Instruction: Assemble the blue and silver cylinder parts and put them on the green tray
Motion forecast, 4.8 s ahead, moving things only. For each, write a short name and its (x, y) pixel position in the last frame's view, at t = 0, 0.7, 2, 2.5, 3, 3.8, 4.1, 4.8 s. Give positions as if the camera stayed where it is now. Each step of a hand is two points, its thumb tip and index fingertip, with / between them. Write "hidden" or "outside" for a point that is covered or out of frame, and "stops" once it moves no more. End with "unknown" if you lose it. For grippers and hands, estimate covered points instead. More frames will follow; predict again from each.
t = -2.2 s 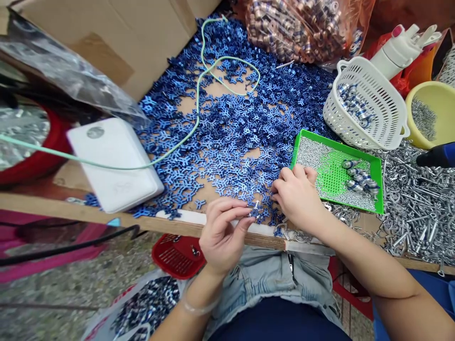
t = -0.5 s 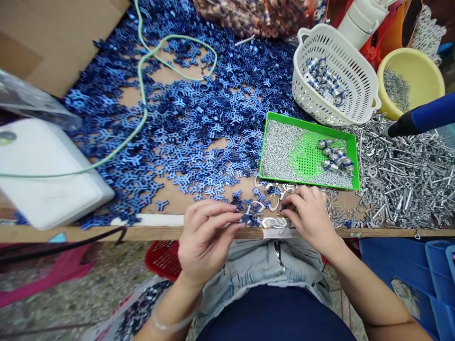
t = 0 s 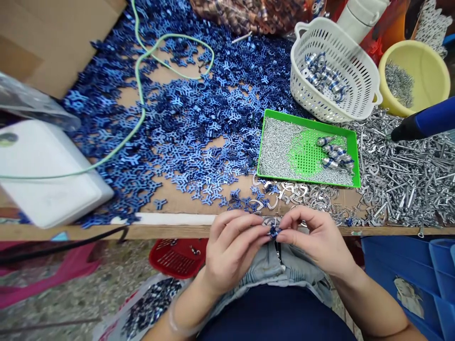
blue three-pronged hub: (274, 231) (276, 239) (284, 238) (279, 244) (277, 244) (282, 240) stops
curved silver hook: (272, 222) (278, 228) (292, 236) (286, 245) (284, 247) (272, 256) (274, 261) (277, 260)
curved silver hook: hidden hidden hidden hidden hidden (288, 226) (282, 225) (275, 226)
left hand: (264, 231)/(268, 230) (271, 247)/(266, 242) (275, 238)/(275, 234) (281, 255)/(280, 239) (279, 256)/(290, 247) (283, 250)/(271, 231) (285, 256)/(270, 226) (288, 252)/(282, 223)
right hand: (275, 238)/(280, 232) (278, 245)/(280, 237) (298, 240)/(291, 237) (297, 248)/(284, 245) (295, 245)/(285, 248) (287, 247)/(281, 234) (282, 251)/(280, 237) (282, 245)/(283, 234)

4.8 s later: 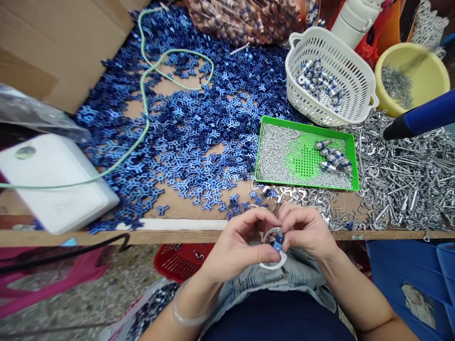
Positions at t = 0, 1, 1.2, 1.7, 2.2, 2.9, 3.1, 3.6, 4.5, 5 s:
blue three-pronged hub: (277, 243) (274, 239) (274, 229) (253, 215) (263, 218) (263, 229) (265, 232) (269, 234) (268, 234) (267, 241)
curved silver hook: (273, 265) (271, 260) (273, 247) (251, 236) (255, 237) (262, 253) (263, 255) (266, 259) (267, 256) (262, 262)
curved silver hook: (272, 231) (270, 224) (271, 215) (249, 200) (261, 200) (257, 214) (259, 215) (263, 217) (264, 216) (260, 235)
blue and silver cylinder on a bolt: (328, 167) (328, 167) (328, 167) (329, 167) (293, 223) (286, 234) (286, 239) (290, 243) (291, 238) (281, 242)
left hand: (283, 257)/(278, 228) (279, 253)/(276, 240) (277, 236)/(280, 228) (254, 220)/(257, 212) (259, 227)/(270, 221) (267, 239)/(269, 223) (268, 242)/(271, 225) (271, 244)/(276, 230) (272, 239)/(275, 226) (270, 253)/(279, 242)
right hand: (277, 251)/(279, 239) (272, 237)/(290, 214) (273, 225)/(294, 214) (338, 173)/(339, 169) (316, 236)/(313, 229) (310, 244)/(310, 236) (310, 257)/(306, 251) (314, 258)/(310, 259) (309, 247)/(312, 240) (293, 239)/(290, 239)

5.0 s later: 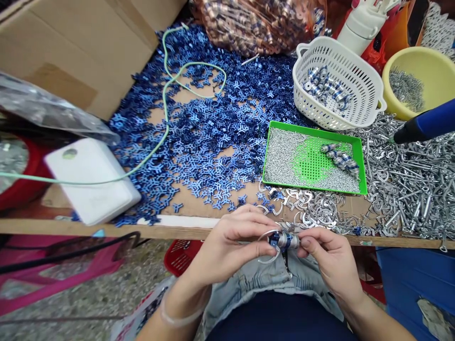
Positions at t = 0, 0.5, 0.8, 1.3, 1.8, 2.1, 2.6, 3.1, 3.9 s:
blue three-pronged hub: (274, 240) (273, 241) (273, 230) (278, 228) (284, 227) (284, 226) (282, 232) (271, 219) (283, 222)
curved silver hook: (269, 260) (268, 253) (267, 248) hidden hidden hidden hidden hidden hidden
curved silver hook: (267, 233) (267, 233) (267, 222) (271, 223) (277, 216) (278, 217) hidden hidden hidden
blue and silver cylinder on a bolt: (288, 241) (290, 240) (288, 232) (290, 230) (291, 232) (289, 232) hidden hidden hidden
blue electric screwdriver: (429, 125) (429, 125) (429, 125) (429, 125) (429, 125) (429, 125) (429, 125) (429, 125) (433, 152)
left hand: (277, 252)/(285, 241) (274, 258)/(278, 233) (276, 244)/(277, 220) (278, 236)/(282, 223) (282, 227)/(287, 209) (285, 230)/(280, 215) (281, 226)/(281, 235) (283, 219)/(284, 218) (293, 225)/(296, 224)
right hand: (300, 239)/(296, 239) (302, 238)/(303, 234) (299, 235)/(299, 232) (299, 233)/(298, 231) (293, 235)/(290, 237) (292, 237)/(292, 238) (291, 236)/(290, 237) outside (372, 143)/(361, 144)

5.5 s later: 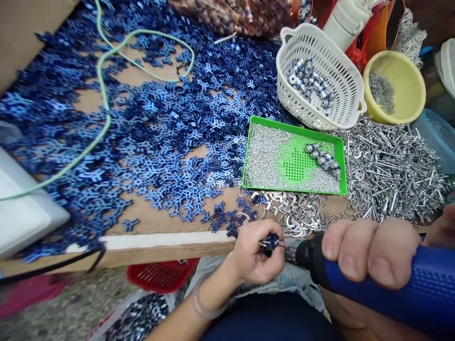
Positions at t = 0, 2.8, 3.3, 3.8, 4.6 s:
blue three-pronged hub: (269, 244) (271, 244) (271, 241) (258, 221) (264, 224)
blue electric screwdriver: hidden (401, 291) (401, 291) (450, 208) outside
left hand: (279, 245)/(282, 246) (279, 246)/(282, 249) (281, 245)/(283, 245) (259, 228)/(268, 222) (259, 232)/(278, 225)

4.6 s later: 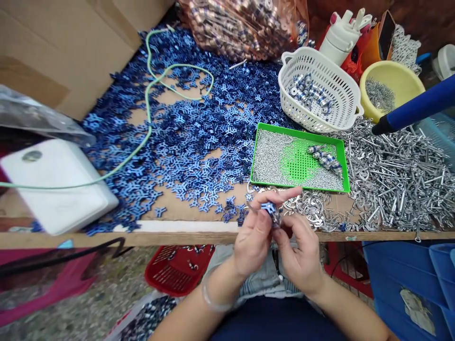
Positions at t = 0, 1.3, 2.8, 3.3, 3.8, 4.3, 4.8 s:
blue three-pronged hub: (268, 208) (281, 231) hidden hidden hidden hidden hidden
blue and silver cylinder on a bolt: (274, 218) (284, 236) hidden hidden hidden hidden hidden
left hand: (262, 208)/(278, 205) (278, 238)/(290, 222) (203, 252)/(199, 244) (239, 240)/(241, 240) (239, 213)/(242, 214) (255, 211)/(254, 206) (257, 210)/(258, 209)
right hand: (276, 231)/(275, 226) (284, 225)/(282, 231) unknown

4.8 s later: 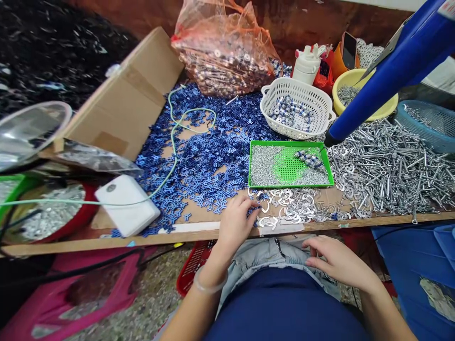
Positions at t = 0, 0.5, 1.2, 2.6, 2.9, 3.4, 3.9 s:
blue three-pronged hub: hidden (263, 220) (273, 231) (277, 250) (272, 238) (270, 234) (271, 225)
curved silver hook: hidden hidden (280, 222) (279, 244) hidden hidden hidden
left hand: (258, 209)/(258, 208) (264, 224)/(265, 219) (274, 235)/(271, 228) (277, 259)/(285, 246) (272, 242)/(272, 236) (270, 238)/(268, 233) (272, 227)/(268, 224)
right hand: (307, 259)/(303, 252) (284, 212)/(280, 213) (282, 220)/(279, 217) (277, 257)/(277, 256) (285, 203)/(283, 205) (287, 198)/(286, 200) (294, 195)/(295, 194)

